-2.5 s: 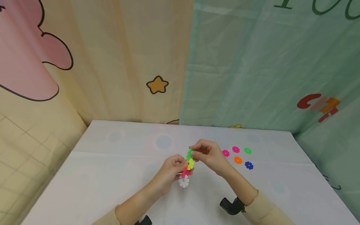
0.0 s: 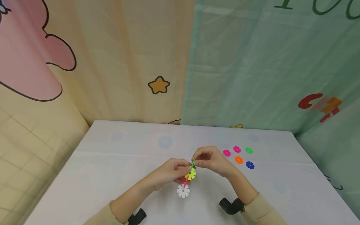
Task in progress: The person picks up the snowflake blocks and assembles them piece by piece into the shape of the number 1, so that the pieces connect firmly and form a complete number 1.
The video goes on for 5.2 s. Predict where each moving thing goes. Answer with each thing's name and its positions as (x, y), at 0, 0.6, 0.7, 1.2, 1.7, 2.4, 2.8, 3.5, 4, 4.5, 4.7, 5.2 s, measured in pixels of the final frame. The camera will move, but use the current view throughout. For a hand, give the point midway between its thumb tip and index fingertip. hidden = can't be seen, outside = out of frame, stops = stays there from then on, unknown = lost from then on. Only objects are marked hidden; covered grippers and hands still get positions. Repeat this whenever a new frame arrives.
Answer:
chain of snowflake blocks: (188, 178) (189, 179) (189, 179) (189, 176) (184, 176) stops
green snowflake block: (249, 151) (249, 151) (249, 151) (249, 151) (249, 151) (249, 151) (249, 151) (248, 150) (248, 150) (246, 148) (240, 147) (219, 150)
left hand: (192, 171) (194, 168) (194, 167) (193, 166) (188, 165) (185, 163) (185, 163) (186, 164) stops
right hand: (192, 164) (191, 165) (191, 165) (193, 162) (212, 154) (246, 150) (258, 155) (252, 152) (251, 152) (248, 148) (242, 146) (222, 149)

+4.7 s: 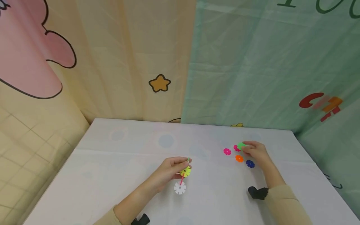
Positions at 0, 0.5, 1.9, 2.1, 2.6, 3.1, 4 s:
green snowflake block: (241, 146) (221, 149) (194, 152) (193, 153) (193, 155) stops
right hand: (243, 145) (223, 148) (193, 151) (192, 151) (192, 153) stops

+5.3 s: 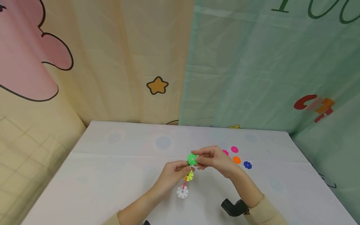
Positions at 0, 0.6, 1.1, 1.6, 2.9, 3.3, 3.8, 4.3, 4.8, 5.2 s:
left hand: (191, 167) (191, 164) (191, 165) (188, 164) stops
right hand: (193, 158) (192, 158) (191, 160) (194, 159) (255, 152) (255, 161) (250, 163) (247, 165) stops

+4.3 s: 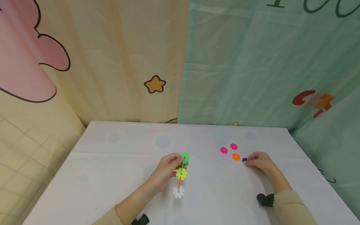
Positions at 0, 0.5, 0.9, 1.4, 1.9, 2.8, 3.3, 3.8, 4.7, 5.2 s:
blue snowflake block: (245, 160) (245, 161) (246, 161) (244, 162) (234, 157) (213, 153) (204, 153) (197, 152) (192, 153) (190, 154)
right hand: (246, 162) (246, 164) (247, 164) (243, 163) (233, 158) (213, 154) (203, 152) (197, 151) (191, 153) (189, 153)

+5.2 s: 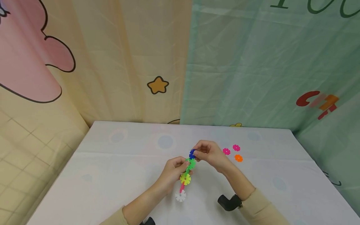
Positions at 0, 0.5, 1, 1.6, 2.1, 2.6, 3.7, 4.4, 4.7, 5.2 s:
right hand: (192, 154) (190, 155) (190, 154) (194, 155) (194, 155) (192, 155) (193, 153) (213, 149) (224, 148) (238, 147)

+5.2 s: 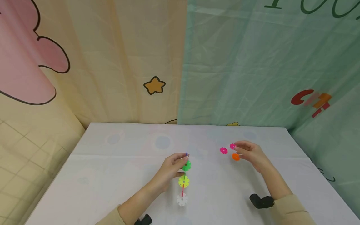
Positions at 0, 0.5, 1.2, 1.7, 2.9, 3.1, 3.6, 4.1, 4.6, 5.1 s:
orange snowflake block: (236, 157) (236, 157) (236, 156) (236, 156) (232, 156) (228, 155) (219, 153) (208, 151) (199, 151) (194, 151)
right hand: (235, 146) (239, 153) (235, 157) (236, 157) (232, 156) (228, 153) (218, 151) (207, 150) (198, 150) (192, 150)

